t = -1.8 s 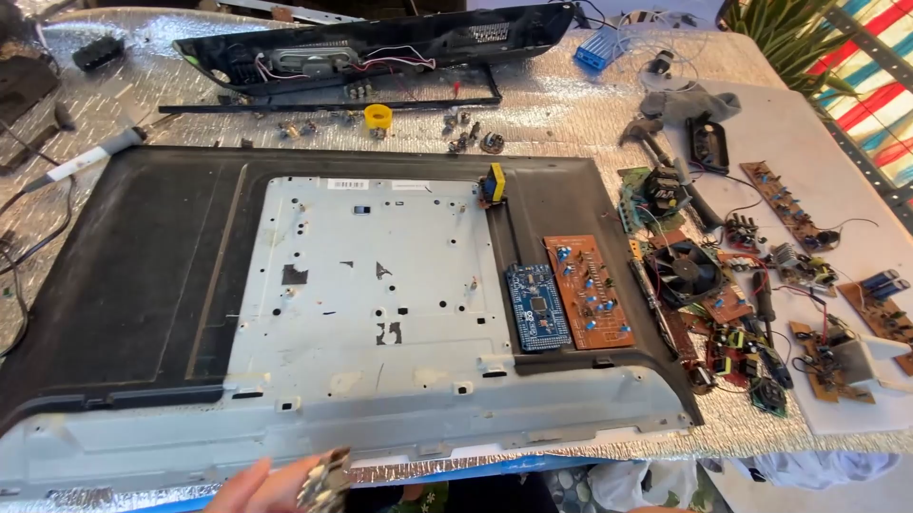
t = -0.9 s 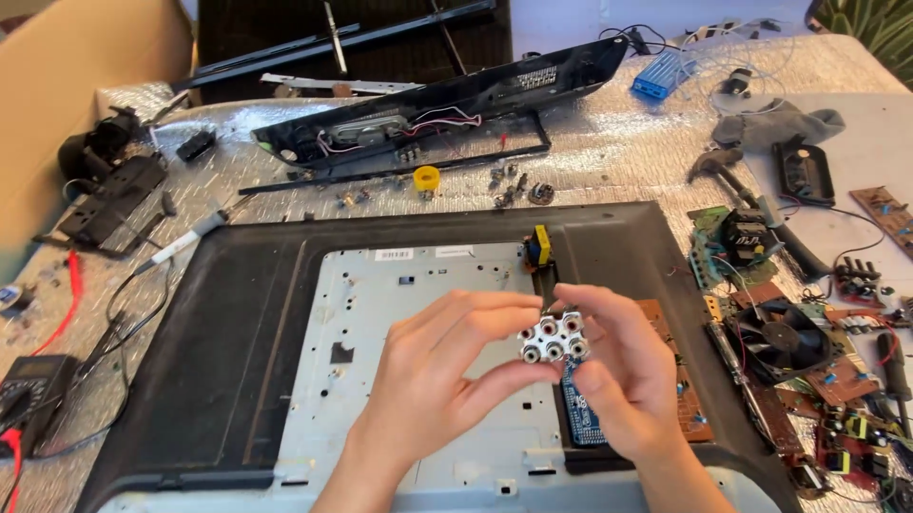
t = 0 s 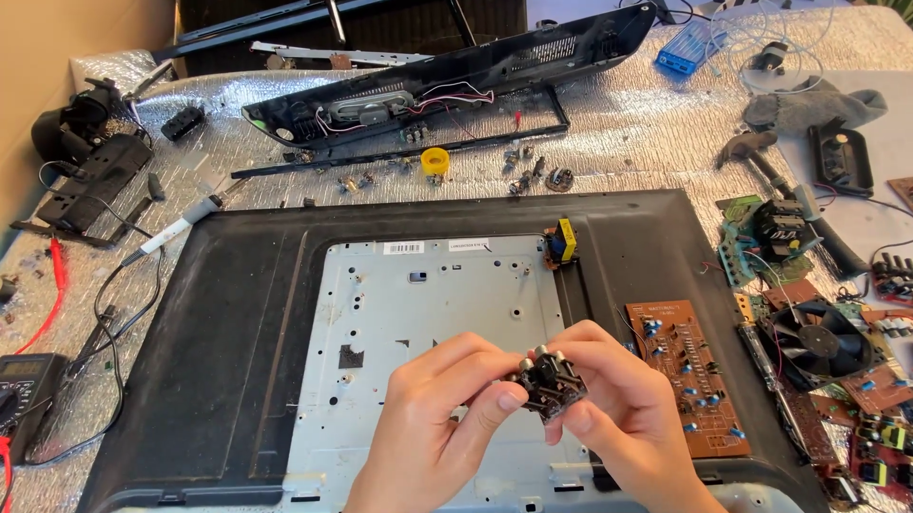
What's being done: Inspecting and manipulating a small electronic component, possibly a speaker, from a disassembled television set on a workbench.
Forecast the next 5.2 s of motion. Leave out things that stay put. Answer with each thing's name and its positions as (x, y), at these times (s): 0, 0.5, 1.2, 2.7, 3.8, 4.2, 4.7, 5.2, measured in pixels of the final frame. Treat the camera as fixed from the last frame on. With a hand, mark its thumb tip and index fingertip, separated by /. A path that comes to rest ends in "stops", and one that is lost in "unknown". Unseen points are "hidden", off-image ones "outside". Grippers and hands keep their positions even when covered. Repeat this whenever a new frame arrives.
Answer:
black RCA jack connector block: (549, 383) (557, 366) (551, 360) (549, 372) (528, 376) (528, 381) (534, 376) (535, 383)
left hand: (517, 386)/(536, 373) (517, 374)/(524, 372) (517, 363)/(522, 356) (515, 363)/(519, 359) (490, 359)/(502, 365) (497, 362)/(500, 369) (494, 359)/(500, 371) (503, 368)/(504, 372)
right hand: (575, 406)/(538, 357) (595, 378)/(549, 341) (552, 391)/(557, 332) (548, 395)/(534, 348) (525, 396)/(526, 356) (525, 402)/(526, 358) (538, 397)/(530, 351) (533, 407)/(536, 358)

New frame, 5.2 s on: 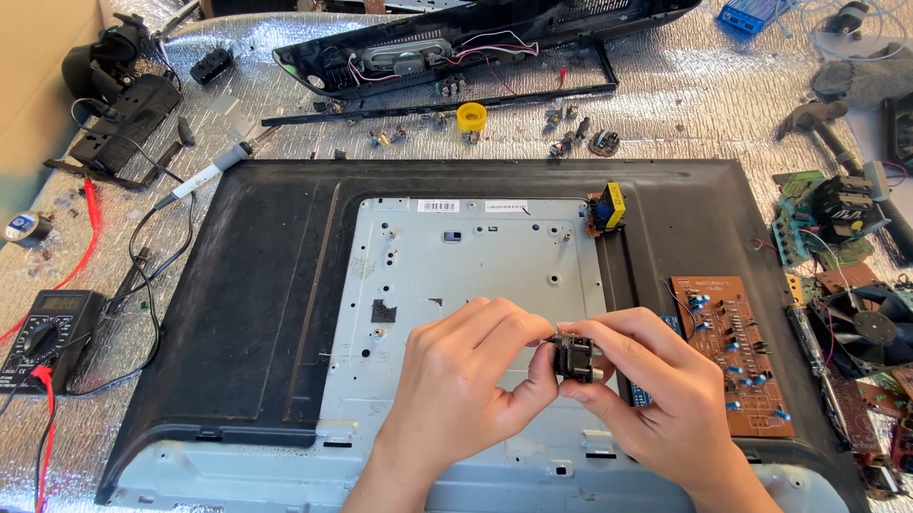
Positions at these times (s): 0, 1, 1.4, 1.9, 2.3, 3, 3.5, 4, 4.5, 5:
black RCA jack connector block: (575, 359) (566, 367) (571, 368) (559, 369) (562, 369) (604, 361) (602, 351) (578, 347) (583, 350) (580, 354)
left hand: (544, 340)/(544, 345) (545, 347)/(554, 343) (525, 344)/(548, 339) (512, 354)/(520, 336) (506, 356)/(526, 335) (556, 345)/(565, 359) (566, 338)/(565, 338) (541, 324)/(546, 336) (544, 330)/(553, 333) (546, 336)/(547, 341)
right hand: (570, 382)/(575, 333) (571, 399)/(561, 337) (589, 396)/(578, 335) (596, 399)/(580, 337) (595, 402)/(582, 337) (625, 391)/(576, 337) (607, 378)/(586, 326) (571, 378)/(575, 323) (581, 381)/(580, 319) (577, 383)/(577, 327)

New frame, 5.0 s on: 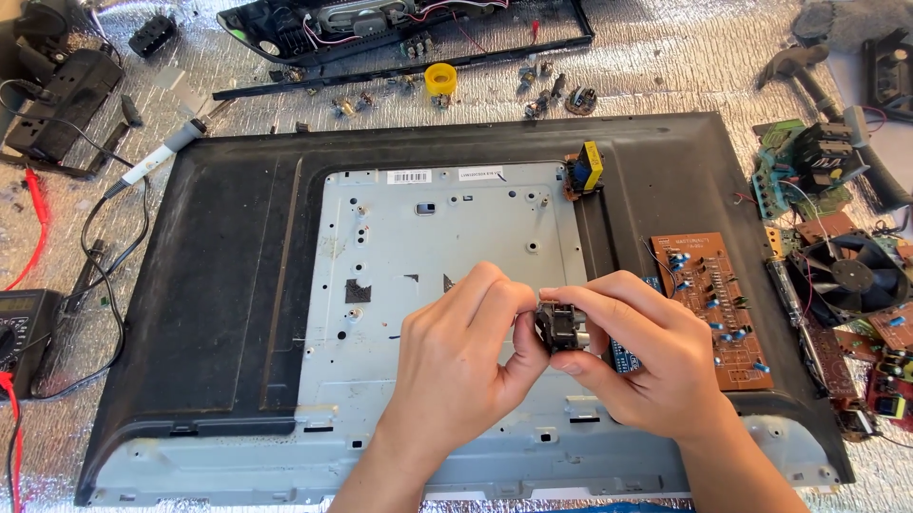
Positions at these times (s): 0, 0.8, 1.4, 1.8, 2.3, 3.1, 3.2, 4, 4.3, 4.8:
black RCA jack connector block: (559, 326) (643, 313) (623, 330) (613, 336) (594, 336) (603, 329) (605, 333) (605, 333) (597, 332) (605, 334)
left hand: (524, 310)/(525, 315) (466, 334)/(464, 364) (592, 365)/(578, 344) (577, 341)/(584, 336) (567, 345)/(568, 283) (576, 348)/(557, 294) (575, 349)/(563, 293) (571, 347)/(566, 294) (560, 343)/(576, 295) (564, 354)/(582, 299)
right hand: (558, 356)/(556, 298) (678, 319)/(617, 281) (650, 343)/(597, 307) (634, 358)/(588, 312) (603, 354)/(577, 310) (617, 345)/(586, 303) (618, 351)/(583, 305) (621, 354)/(582, 307) (609, 346)/(579, 308) (620, 347)/(582, 313)

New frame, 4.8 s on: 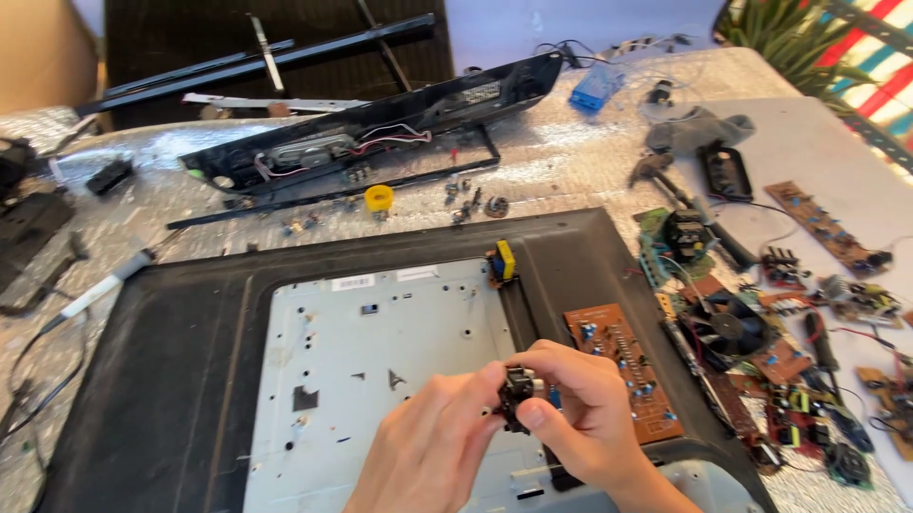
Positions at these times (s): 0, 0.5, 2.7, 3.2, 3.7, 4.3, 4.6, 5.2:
black RCA jack connector block: (518, 393) (516, 377) outside outside (514, 332) (545, 338) (547, 345) (528, 355)
left hand: (493, 419)/(494, 365) (492, 399)/(491, 350) outside outside (528, 347)/(522, 285) (537, 348)/(517, 320) (541, 359)/(521, 332) (502, 343)/(505, 333)
right hand: (524, 400)/(500, 378) (529, 390)/(506, 360) unknown

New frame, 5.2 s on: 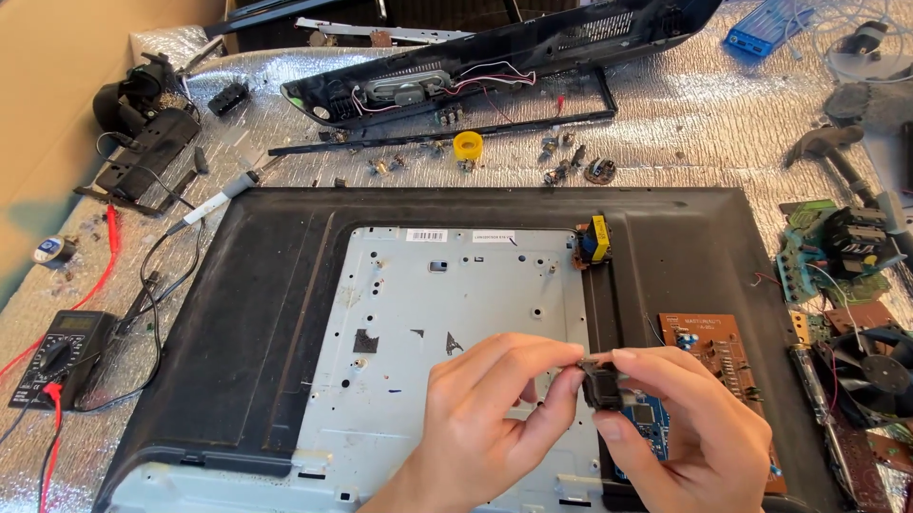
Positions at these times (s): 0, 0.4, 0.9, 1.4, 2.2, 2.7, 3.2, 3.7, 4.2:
black RCA jack connector block: (601, 385) (574, 380) (577, 376) (575, 382) (575, 386) (577, 389) (569, 386) stops
left hand: (571, 367)/(577, 356) (546, 360)/(548, 361) (542, 360)/(557, 354) (544, 360)/(553, 361) (546, 360)/(555, 364) (539, 363)/(561, 366) (539, 358)/(546, 364) (540, 361)/(547, 366) (539, 364)/(548, 374)
right hand: (604, 404)/(618, 355) (585, 402)/(591, 354) (588, 400)/(598, 351) (582, 403)/(597, 358) (584, 412)/(594, 364) (583, 413)/(598, 369) (574, 409)/(580, 371) (578, 413)/(590, 372) (576, 419)/(586, 377)

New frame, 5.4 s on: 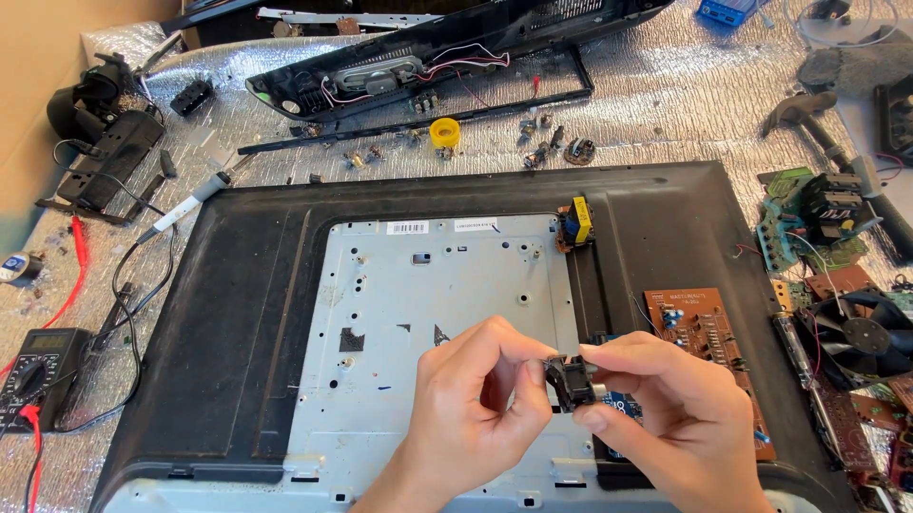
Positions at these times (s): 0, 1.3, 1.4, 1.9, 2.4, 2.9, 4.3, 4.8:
black RCA jack connector block: (573, 383) (592, 377) (591, 378) (597, 379) (582, 382) (571, 380) (589, 384) (579, 381)
left hand: (537, 363)/(548, 371) (554, 369)/(555, 376) (546, 370)/(554, 376) (558, 392)/(547, 368) (554, 369)/(548, 379) (544, 363)/(542, 369) (540, 376)/(543, 381) (552, 362)/(542, 375)
right hand: (589, 411)/(589, 350) (609, 398)/(604, 353) (608, 398)/(602, 354) (617, 399)/(610, 354) (587, 406)/(592, 356) (577, 404)/(579, 359) (608, 401)/(603, 354) (591, 409)/(602, 357)

